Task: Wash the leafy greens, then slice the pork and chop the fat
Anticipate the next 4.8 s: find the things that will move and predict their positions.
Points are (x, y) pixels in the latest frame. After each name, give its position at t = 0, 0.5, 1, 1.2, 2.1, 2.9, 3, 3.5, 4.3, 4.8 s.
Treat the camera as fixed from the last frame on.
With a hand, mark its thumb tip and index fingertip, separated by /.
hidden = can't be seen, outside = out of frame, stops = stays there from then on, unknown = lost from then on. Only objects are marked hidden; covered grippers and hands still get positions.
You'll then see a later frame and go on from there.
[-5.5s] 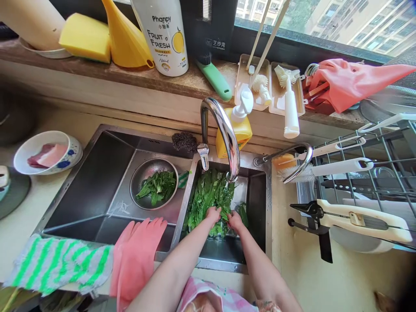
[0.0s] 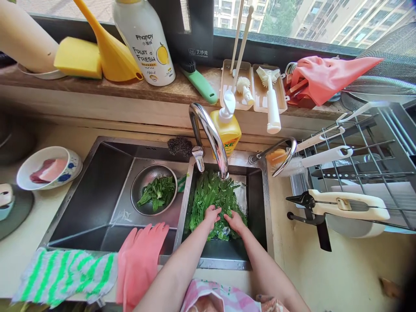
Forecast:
bunch of leafy greens: (222, 218) (227, 220) (225, 216) (225, 213) (221, 218) (222, 211) (223, 211) (222, 205) (222, 210) (221, 212)
left hand: (222, 207)/(219, 208) (229, 217)/(226, 210) (219, 225)/(217, 222) (217, 213)/(215, 213) (223, 204)/(219, 204) (217, 204)/(215, 205) (216, 204)/(215, 205) (216, 204)/(214, 207) (222, 206)/(218, 211) (221, 204)/(218, 207)

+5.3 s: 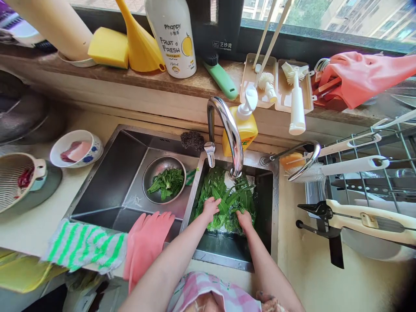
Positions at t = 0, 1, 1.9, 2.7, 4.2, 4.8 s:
bunch of leafy greens: (228, 208) (237, 222) hidden (167, 182) stops
left hand: (222, 199)/(218, 202) (228, 225)/(228, 226) unknown
right hand: (236, 210)/(234, 211) (230, 211)/(230, 210) (229, 213)/(232, 212) (231, 210)/(231, 208) (229, 203)/(232, 207) unknown

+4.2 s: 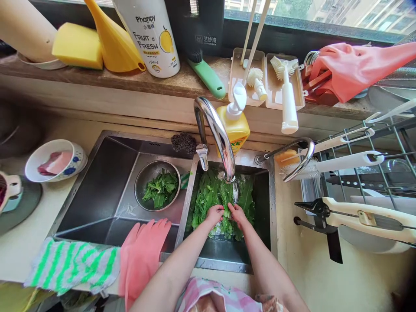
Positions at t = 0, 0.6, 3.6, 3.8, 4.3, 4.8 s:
bunch of leafy greens: (225, 211) (226, 206) (161, 187) stops
left hand: (225, 211)/(224, 209) (226, 202)/(224, 204) (165, 193)/(156, 185) (181, 192)/(179, 186) (224, 198)/(223, 200) (223, 201)/(221, 202)

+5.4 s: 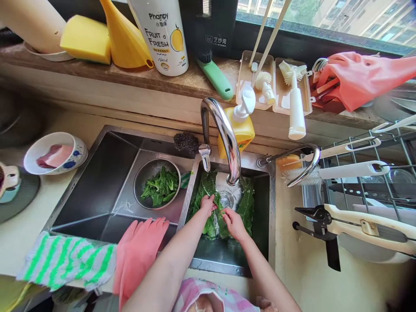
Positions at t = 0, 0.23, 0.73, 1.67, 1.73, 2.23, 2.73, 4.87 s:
bunch of leafy greens: (218, 211) (222, 212) (223, 207) (226, 205) (228, 210) (241, 210) (225, 217) (225, 211)
left hand: (218, 193)/(216, 197) (225, 200)/(221, 204) (227, 205)/(223, 206) (227, 199)/(226, 198) (230, 205)/(230, 202) (228, 227)/(229, 221) (229, 208)/(227, 207) (223, 205)/(220, 205)
right hand: (226, 213)/(224, 215) (225, 208)/(226, 207) (228, 204)/(228, 202) unknown

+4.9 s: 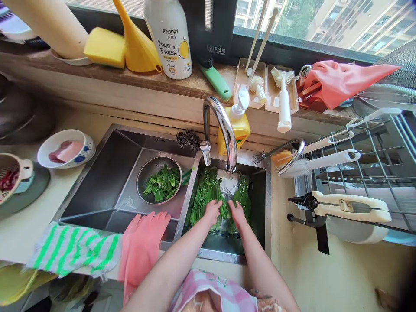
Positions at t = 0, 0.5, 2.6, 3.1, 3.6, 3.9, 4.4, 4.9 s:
bunch of leafy greens: (224, 208) (223, 208) (163, 183) stops

